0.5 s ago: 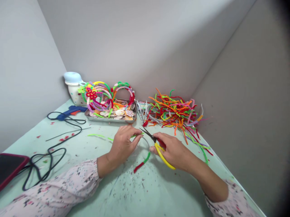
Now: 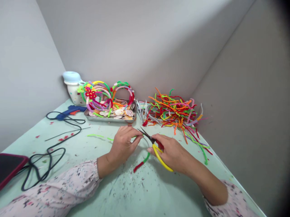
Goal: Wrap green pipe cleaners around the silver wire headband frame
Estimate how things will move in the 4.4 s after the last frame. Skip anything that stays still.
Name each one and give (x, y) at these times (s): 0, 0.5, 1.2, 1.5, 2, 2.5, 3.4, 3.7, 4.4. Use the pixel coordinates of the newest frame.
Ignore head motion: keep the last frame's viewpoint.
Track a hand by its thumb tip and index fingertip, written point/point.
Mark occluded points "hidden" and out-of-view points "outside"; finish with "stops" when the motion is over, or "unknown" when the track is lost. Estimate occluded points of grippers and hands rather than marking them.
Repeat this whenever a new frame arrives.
lime green pipe cleaner: (111, 140) (111, 141) (112, 142) (112, 143) (112, 142) (113, 143) (129, 137) (156, 154) (158, 174)
scissors with red and yellow handles: (156, 145) (155, 145) (155, 148) (155, 149) (164, 141) (168, 142) stops
left hand: (141, 136)/(143, 136) (140, 136)/(142, 137) (141, 139)/(142, 140) (141, 140)/(142, 141) (141, 139)/(142, 137) (142, 140)/(145, 140) (155, 167)/(163, 171) (163, 210)/outside (145, 133)/(146, 134)
right hand: (149, 149)/(151, 143) (149, 149)/(151, 146) (148, 150)/(154, 153) (148, 151)/(155, 154) (160, 141)/(163, 139) (168, 142)/(167, 138) (148, 142)/(140, 144) (153, 135)/(147, 134) (140, 153)/(139, 162)

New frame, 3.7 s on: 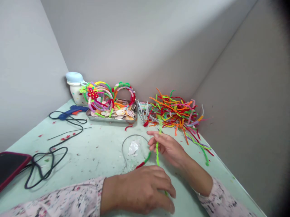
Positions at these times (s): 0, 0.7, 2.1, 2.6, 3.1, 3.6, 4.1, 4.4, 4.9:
lime green pipe cleaner: (157, 154) (159, 174) (133, 178) (133, 178) (131, 179) (127, 180) (125, 180) (129, 179) (131, 175)
scissors with red and yellow handles: (170, 143) (170, 143) (169, 142) (165, 141) (157, 146) (158, 147) (158, 146) (167, 140) (171, 140)
left hand: (164, 210)/outside (146, 134)/(147, 134) (147, 138)/(144, 138) (146, 138)/(144, 139) (147, 141)/(148, 141) (148, 142)/(147, 142) (148, 142)/(148, 142) (148, 139)/(145, 139) (143, 132)/(142, 131)
right hand: (155, 136)/(148, 134) (141, 154)/(140, 162) (173, 147)/(168, 137) (160, 146)/(158, 134) (151, 152)/(151, 141) (151, 153)/(152, 143) (151, 151)/(152, 147) (163, 142)/(162, 133) (171, 142)/(167, 135)

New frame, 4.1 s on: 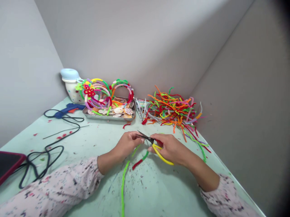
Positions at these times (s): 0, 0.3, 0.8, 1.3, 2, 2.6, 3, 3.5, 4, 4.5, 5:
lime green pipe cleaner: (123, 178) (127, 177) (129, 172) (130, 171) (144, 176) (142, 162) (142, 157) (144, 156) (147, 154) (156, 143) (162, 139)
scissors with red and yellow handles: (155, 144) (165, 137) (169, 138) (168, 137) (170, 138) stops
left hand: (146, 140)/(146, 140) (146, 137)/(144, 137) (141, 129)/(140, 129) (139, 126)/(138, 129) (146, 134)/(144, 138) (149, 137)/(150, 141) (153, 147)/(149, 150) (155, 148)/(151, 152) (156, 151)/(153, 154) (156, 150)/(152, 154) (156, 152)/(151, 156)
right hand: (149, 149)/(150, 145) (161, 139)/(160, 131) (169, 139)/(165, 133) (170, 139)/(165, 133) (144, 146)/(148, 153) (154, 130)/(151, 134) (159, 128)/(158, 131) (162, 125)/(163, 130) (165, 124)/(166, 128) (173, 121)/(175, 125) (177, 120)/(180, 124)

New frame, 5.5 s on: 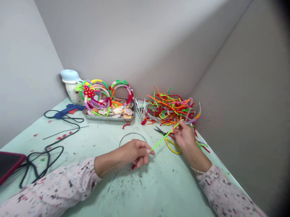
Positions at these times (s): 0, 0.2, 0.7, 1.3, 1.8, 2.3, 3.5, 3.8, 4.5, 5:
lime green pipe cleaner: (166, 136) (167, 134) (168, 133) (175, 129) (189, 131) (193, 141) (165, 173) (161, 175) (172, 176) (172, 175)
silver wire headband with red and green wrapped end: (141, 136) (141, 136) (141, 136) (141, 136) (145, 140) (145, 128) (148, 128) (149, 129) stops
left hand: (153, 152)/(152, 157) (151, 152)/(151, 154) (152, 153)/(149, 154) (148, 146)/(148, 149) (149, 158)/(144, 155) (141, 135)/(141, 135) (142, 135)/(143, 134) (143, 136)/(144, 136) (144, 141)/(146, 140) (144, 141)/(146, 140)
right hand: (179, 119)/(182, 122) (179, 119)/(181, 122) (181, 119)/(183, 122) (149, 142)/(147, 141) (157, 131)/(157, 130) (153, 135)/(153, 134) (150, 143)/(143, 142) (148, 143)/(145, 142) stops

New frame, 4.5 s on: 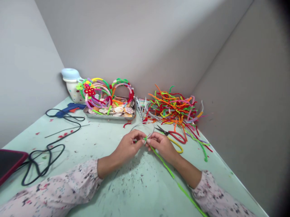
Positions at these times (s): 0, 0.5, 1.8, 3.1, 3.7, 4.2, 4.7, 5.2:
silver wire headband with red and green wrapped end: (151, 128) (151, 128) (150, 125) (150, 122) (150, 126) stops
left hand: (144, 140)/(146, 139) (144, 141)/(146, 139) (142, 140)/(148, 140) (143, 142)/(148, 142) (144, 140)/(146, 148) (145, 142)/(145, 147) (147, 140)/(144, 146) (146, 139)/(144, 144)

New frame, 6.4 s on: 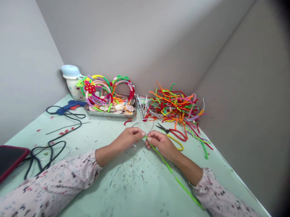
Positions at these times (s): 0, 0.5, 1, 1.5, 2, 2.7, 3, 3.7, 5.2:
lime green pipe cleaner: (172, 172) (172, 173) (172, 175) (172, 175) (172, 175) (174, 177) (173, 176) (173, 176) (161, 177)
left hand: (147, 134)/(144, 139) (146, 134)/(145, 139) (145, 135)/(145, 139) (144, 136)/(145, 137) (144, 137)/(144, 140) (143, 139)/(145, 141) (143, 139)/(145, 141) (144, 136)/(146, 138) (144, 138)/(147, 139)

